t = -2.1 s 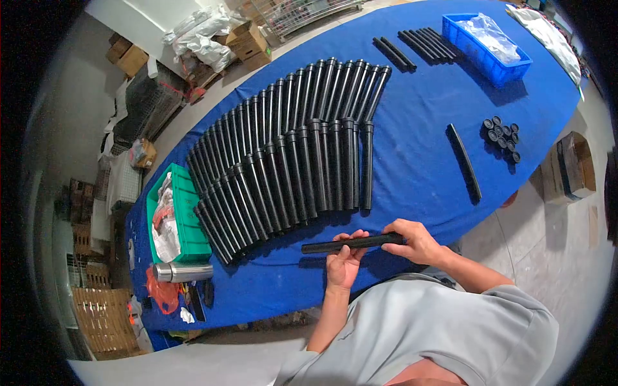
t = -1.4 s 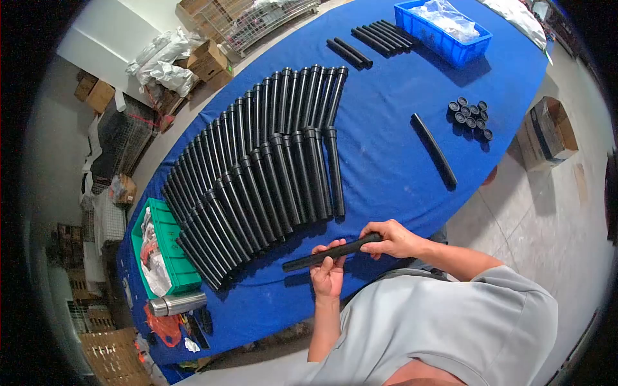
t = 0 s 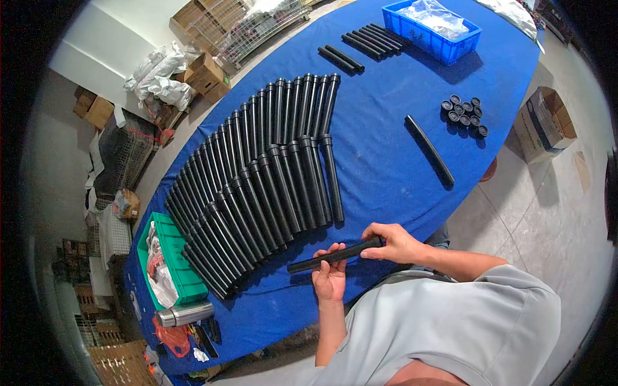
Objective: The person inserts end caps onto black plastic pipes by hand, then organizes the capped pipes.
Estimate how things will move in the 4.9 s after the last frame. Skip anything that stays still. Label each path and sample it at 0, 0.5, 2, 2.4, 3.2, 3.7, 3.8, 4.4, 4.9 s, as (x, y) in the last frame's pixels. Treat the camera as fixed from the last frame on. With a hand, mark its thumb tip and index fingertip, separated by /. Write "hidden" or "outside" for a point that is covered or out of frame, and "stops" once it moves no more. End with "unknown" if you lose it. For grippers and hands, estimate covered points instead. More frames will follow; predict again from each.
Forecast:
black plastic pipe with end cap: (337, 255) (337, 255) (343, 249) (343, 251) (353, 240) (360, 201) (358, 193) (340, 180) (344, 183)
left hand: (324, 263)/(323, 252) (327, 263)/(324, 251) (324, 262)/(323, 251) (324, 263)/(325, 251) (317, 264)/(320, 249) (371, 246)/(354, 225) (369, 252)/(352, 228) (365, 250)/(353, 235) (364, 251)/(357, 239)
right hand: (365, 252)/(365, 240) (365, 251)/(368, 242) (369, 235)/(373, 236) (369, 240)/(370, 236) (379, 223)/(379, 211) (358, 195)/(362, 174) (354, 187)/(359, 165) (334, 174)/(344, 162) (338, 169)/(347, 159)

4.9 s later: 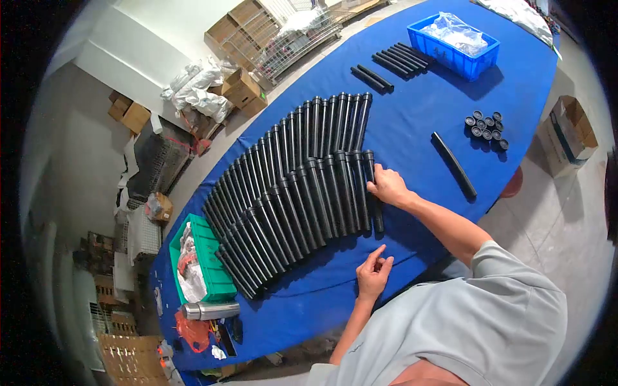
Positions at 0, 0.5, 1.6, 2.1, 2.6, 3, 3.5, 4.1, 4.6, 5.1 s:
black plastic pipe: (455, 166) (455, 166) (399, 202) (366, 268) (365, 265) (365, 265) (357, 276) (377, 270) (380, 284) (374, 279)
black round end cap: (470, 121) (470, 121) (470, 121) (456, 135) (440, 152) (424, 167) (415, 189) stops
left hand: (390, 259)/(384, 247) (391, 258)/(384, 247) (392, 265)/(383, 243) (366, 273)/(367, 257) (367, 269)/(367, 252) (367, 269)/(367, 252) (355, 282)/(352, 268) (369, 289)/(361, 282) (377, 299)/(375, 286) (373, 295)/(368, 277)
right hand: (370, 182)/(378, 173) (368, 182)/(378, 174) (427, 217)/(421, 213) (455, 142)/(459, 119) (469, 121)/(467, 113) (425, 176)/(424, 162) (409, 237)/(400, 208) (384, 277)/(378, 264) (386, 287)/(378, 274) (384, 285)/(378, 269)

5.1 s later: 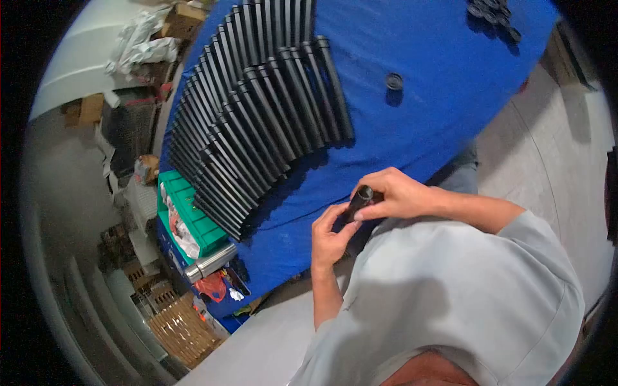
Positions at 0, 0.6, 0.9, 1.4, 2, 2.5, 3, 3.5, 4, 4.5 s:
black plastic pipe: (354, 206) (340, 207) (351, 206) (347, 209) (339, 204) (316, 205) (303, 210) (303, 210) (304, 215) (309, 215)
black round end cap: (394, 81) (394, 81) (394, 81) (394, 81) (394, 81) (394, 81) (390, 84) (360, 180) (362, 184) (364, 187)
left hand: (357, 225)/(347, 202) (347, 217)/(329, 211) (350, 217)/(342, 204) (352, 223)/(344, 203) (366, 237)/(366, 220) (320, 203)/(314, 192) (317, 209)/(305, 198) (316, 207)/(298, 196) (319, 210)/(303, 201) (326, 206)/(311, 200)
right hand: (364, 219)/(356, 196) (361, 209)/(356, 194) (364, 216)/(350, 197) (362, 213)/(354, 196) (355, 202)/(356, 186) (371, 125)/(358, 72) (401, 94)/(387, 78) (358, 196)/(348, 179) stops

